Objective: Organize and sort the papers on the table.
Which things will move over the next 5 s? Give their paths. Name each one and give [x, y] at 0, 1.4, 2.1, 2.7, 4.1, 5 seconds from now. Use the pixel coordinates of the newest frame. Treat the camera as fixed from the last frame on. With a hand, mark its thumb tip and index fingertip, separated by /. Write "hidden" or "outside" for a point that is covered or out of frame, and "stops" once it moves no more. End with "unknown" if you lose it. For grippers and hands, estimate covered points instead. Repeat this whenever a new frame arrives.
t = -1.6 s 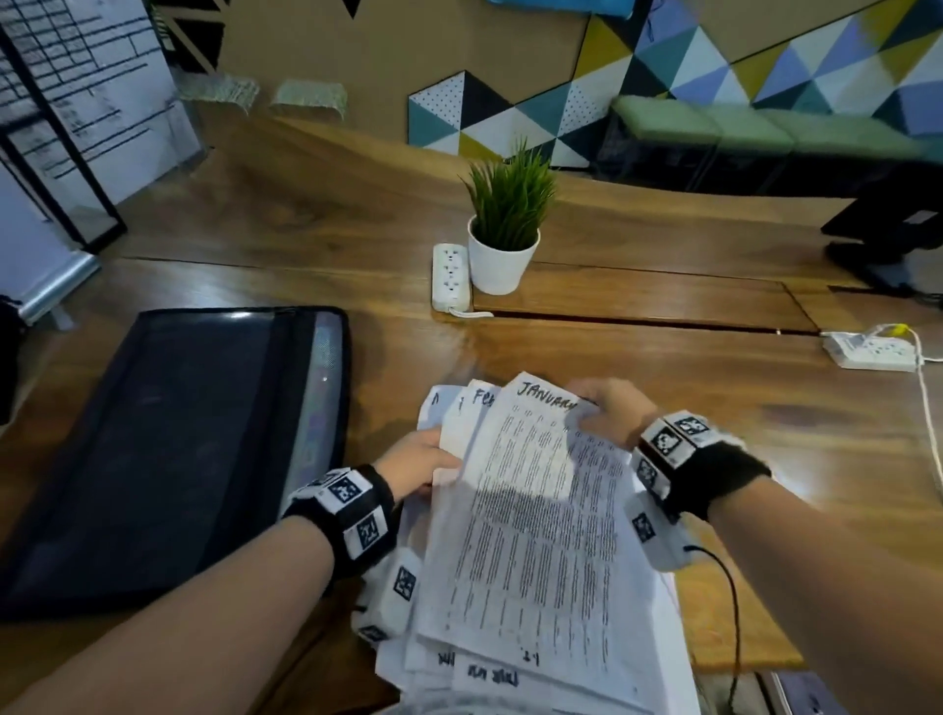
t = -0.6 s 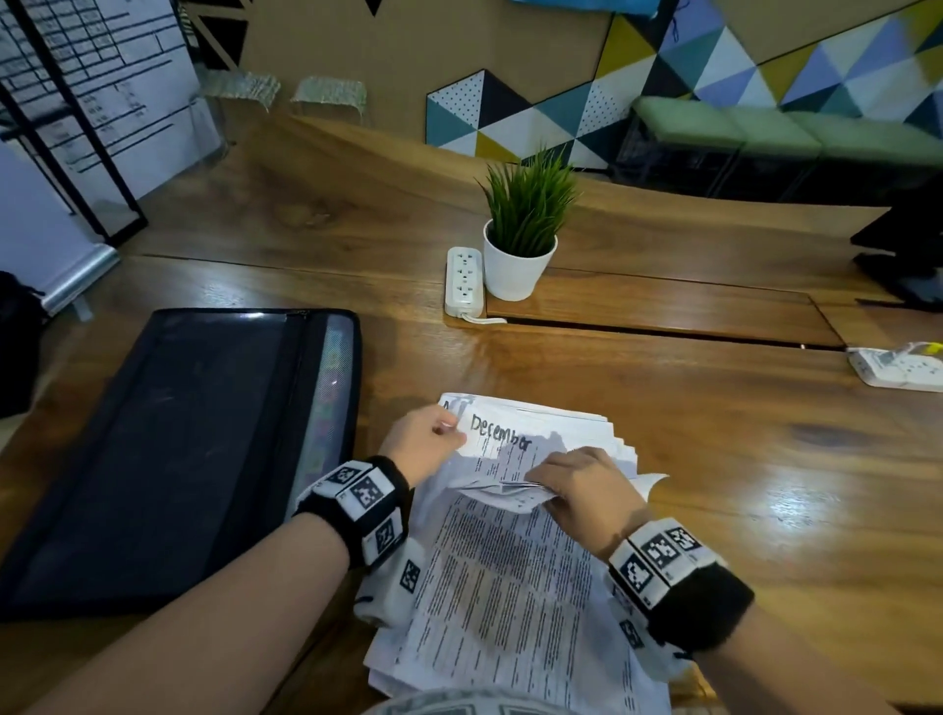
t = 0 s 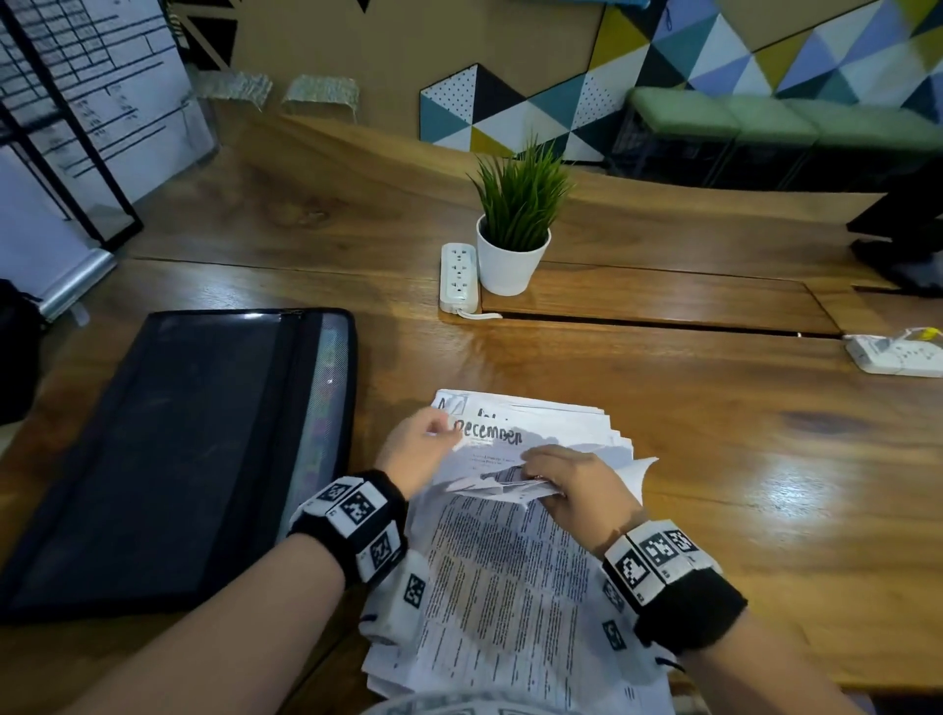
left hand: [458, 427]/[460, 425] [455, 444]/[453, 422] [467, 452]/[465, 461] [456, 440]/[450, 419] [469, 457]/[471, 431] [466, 453]/[469, 431]
right hand: [541, 496]/[520, 489] [554, 498]/[519, 479] [561, 497]/[524, 476] [550, 494]/[524, 474] [563, 492]/[521, 474] [562, 492]/[538, 474]

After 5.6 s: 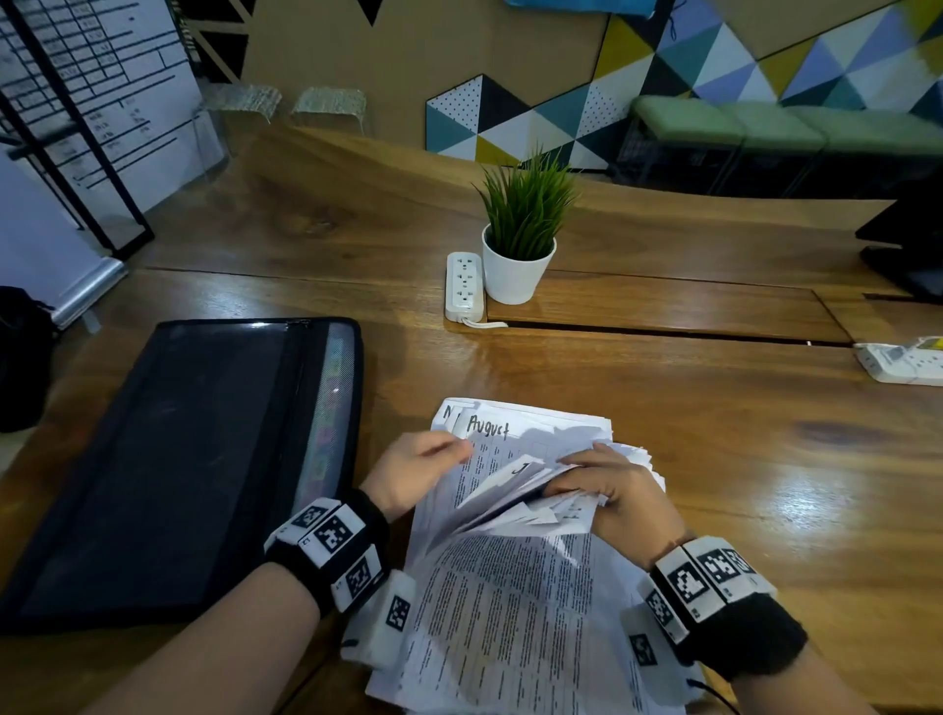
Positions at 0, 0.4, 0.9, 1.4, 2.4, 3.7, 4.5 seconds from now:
sheets labeled March: hidden hidden hidden [515, 421] [515, 421] [503, 412] [380, 370]
sheets labeled May: hidden [492, 428] [509, 440] hidden hidden hidden hidden
left hand: [469, 444]/[475, 452] [468, 475]/[468, 482] [469, 458]/[454, 442] [465, 467]/[468, 468] [463, 483]/[467, 476] [465, 418]/[463, 415] [286, 318]/[294, 320]
right hand: [572, 510]/[538, 490] [578, 513]/[542, 493] [569, 524]/[537, 496] [577, 517]/[540, 497] [581, 513]/[543, 497] [567, 509]/[542, 486] [553, 486]/[545, 478]

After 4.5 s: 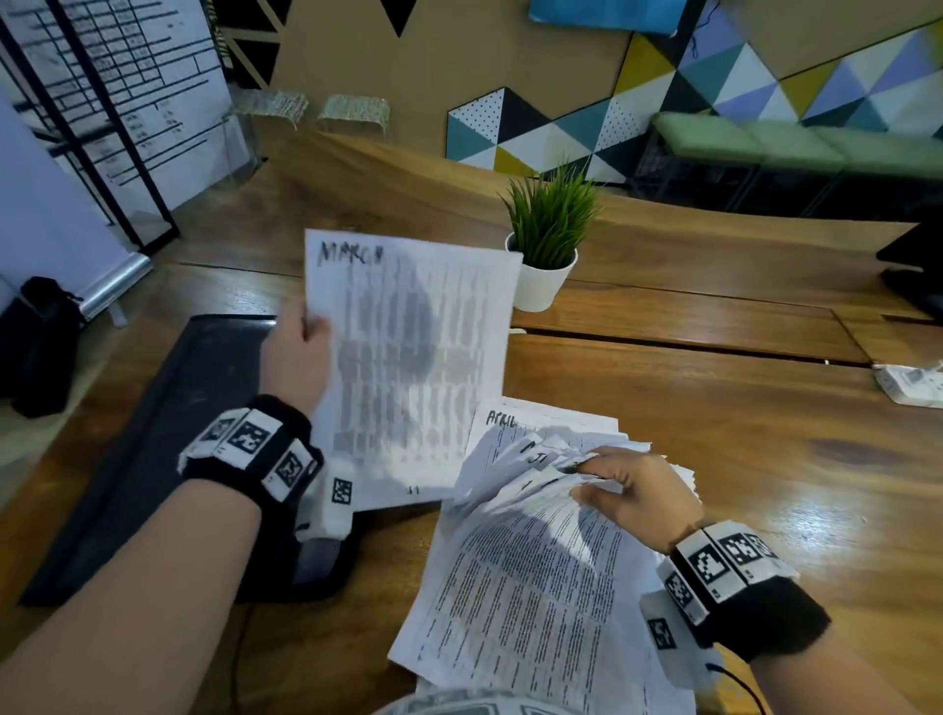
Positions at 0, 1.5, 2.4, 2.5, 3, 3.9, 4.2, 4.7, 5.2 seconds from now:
stack of printed papers: [538, 572] [542, 588] [542, 567] [540, 567] [539, 572] [549, 573] [608, 583] [554, 554] [546, 555]
sheets labeled March: [408, 369] [499, 398] [552, 412] [553, 412] [530, 416] [411, 253] [531, 382] [498, 406] hidden
left hand: [320, 315]/[327, 317] [416, 321]/[421, 333] [474, 471]/[503, 467] [473, 477]/[509, 473] [471, 419]/[462, 424] [307, 192]/[311, 221] [469, 364]/[468, 372] [485, 437]/[497, 444] [496, 437]/[505, 462]
right hand: [571, 489]/[563, 481] [589, 503]/[577, 489] [590, 519]/[571, 505] [588, 517]/[572, 507] [580, 506]/[581, 510] [616, 486]/[615, 486] [686, 471]/[688, 469] [579, 428]/[565, 394] [570, 461]/[558, 448]

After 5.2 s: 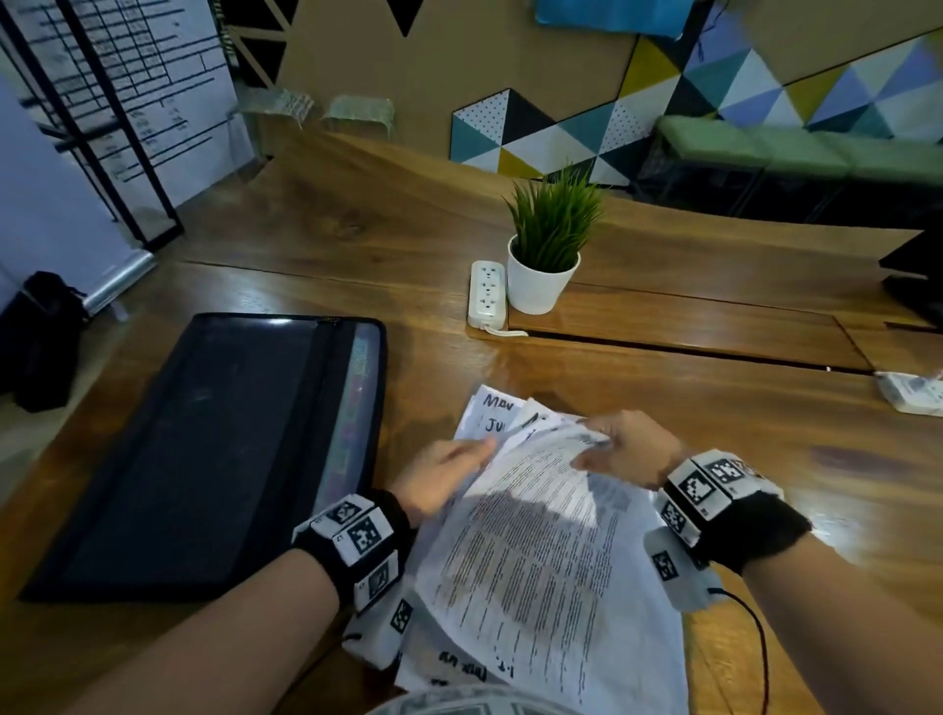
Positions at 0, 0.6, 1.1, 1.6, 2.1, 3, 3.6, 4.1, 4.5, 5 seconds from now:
stack of printed papers: [545, 557] [544, 549] [538, 554] [540, 561] [541, 568] [539, 576] [532, 567] [541, 583] [566, 557] [542, 558]
sheets labeled April: hidden hidden [491, 415] [513, 422] [518, 430] [495, 423] [386, 345] [381, 313] [482, 421] hidden
sheets labeled May: [498, 407] [536, 401] hidden hidden hidden hidden hidden hidden hidden hidden
left hand: [497, 439]/[506, 465] [481, 442]/[482, 431] [493, 438]/[496, 439] [458, 436]/[463, 421] [472, 435]/[458, 406] [439, 396]/[432, 401] [336, 341]/[338, 306] [317, 300]/[314, 271] [474, 461]/[452, 387] [484, 497]/[481, 467]
right hand: [570, 464]/[559, 451] [575, 483]/[562, 460] [554, 478]/[536, 449] [572, 505]/[537, 468] [573, 512]/[554, 484] [554, 480]/[548, 471] [543, 458]/[533, 432] [597, 502]/[611, 505] [622, 447]/[609, 432] [546, 433]/[541, 399]

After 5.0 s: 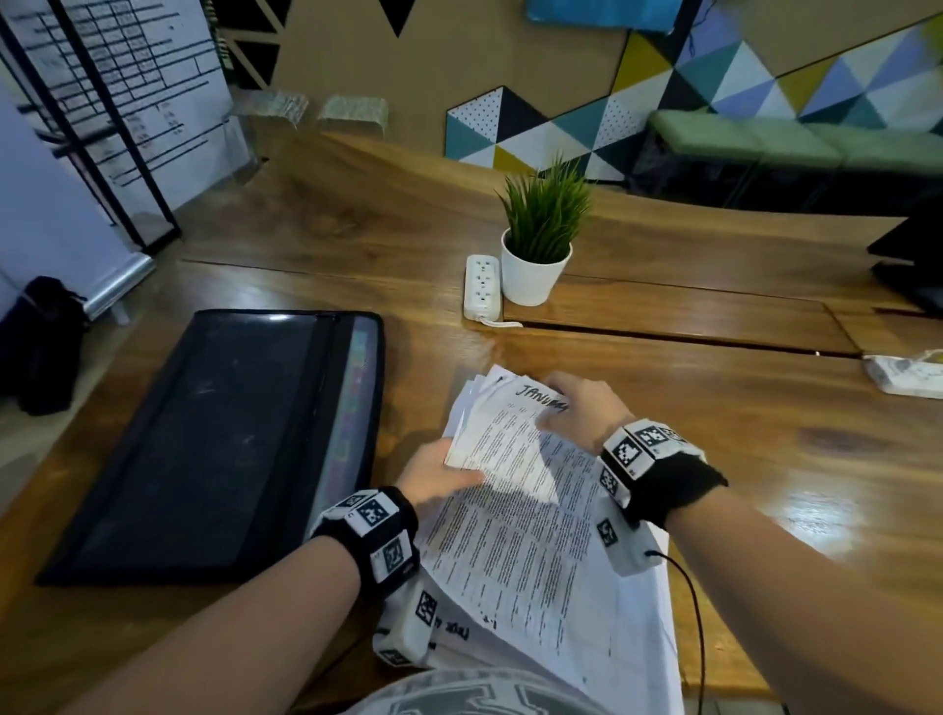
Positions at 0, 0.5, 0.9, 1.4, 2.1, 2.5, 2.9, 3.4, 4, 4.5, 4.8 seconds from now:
sheets labeled May: hidden hidden hidden [499, 389] [499, 389] [499, 389] [534, 401] [514, 409] [531, 405] [525, 416] [513, 420]
left hand: [481, 481]/[478, 453] [467, 480]/[470, 453] [469, 498]/[498, 475] [463, 429]/[468, 415] [478, 489]/[477, 485] [463, 422]/[449, 397] [489, 436]/[485, 432] [465, 432]/[461, 367] [486, 451]/[493, 444] [476, 426]/[474, 445] [472, 415]/[466, 391]
right hand: [540, 418]/[535, 385] [603, 488]/[645, 462] [571, 450]/[544, 376] [575, 487]/[534, 477] [588, 497]/[541, 480] [588, 496]/[545, 481] [566, 470]/[533, 453] [582, 487]/[545, 477] [594, 491]/[544, 475] [592, 495]/[557, 478] [592, 493]/[553, 472]

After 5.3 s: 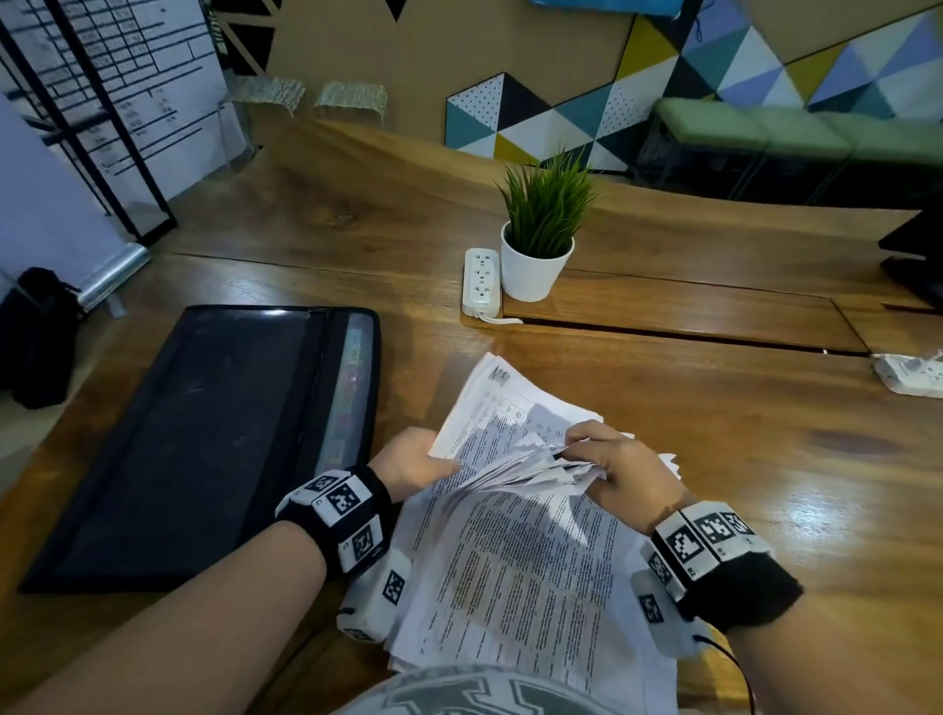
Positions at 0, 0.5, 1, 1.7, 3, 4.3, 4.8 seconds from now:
stack of printed papers: [533, 557] [524, 552] [528, 577] [544, 552] [538, 560] stops
sheets labeled May: [504, 420] [368, 364] [375, 322] [479, 427] hidden hidden hidden
left hand: [462, 461]/[461, 454] [306, 345]/[311, 337] [304, 317]/[307, 313] [473, 456]/[487, 467] [475, 463]/[467, 463] [468, 458]/[465, 449] [462, 458]/[460, 460]
right hand: [591, 483]/[554, 462] [543, 457]/[525, 438] [613, 502]/[605, 514] [563, 445]/[563, 442] [572, 506]/[543, 488] [566, 501]/[534, 473] [577, 504]/[542, 482]

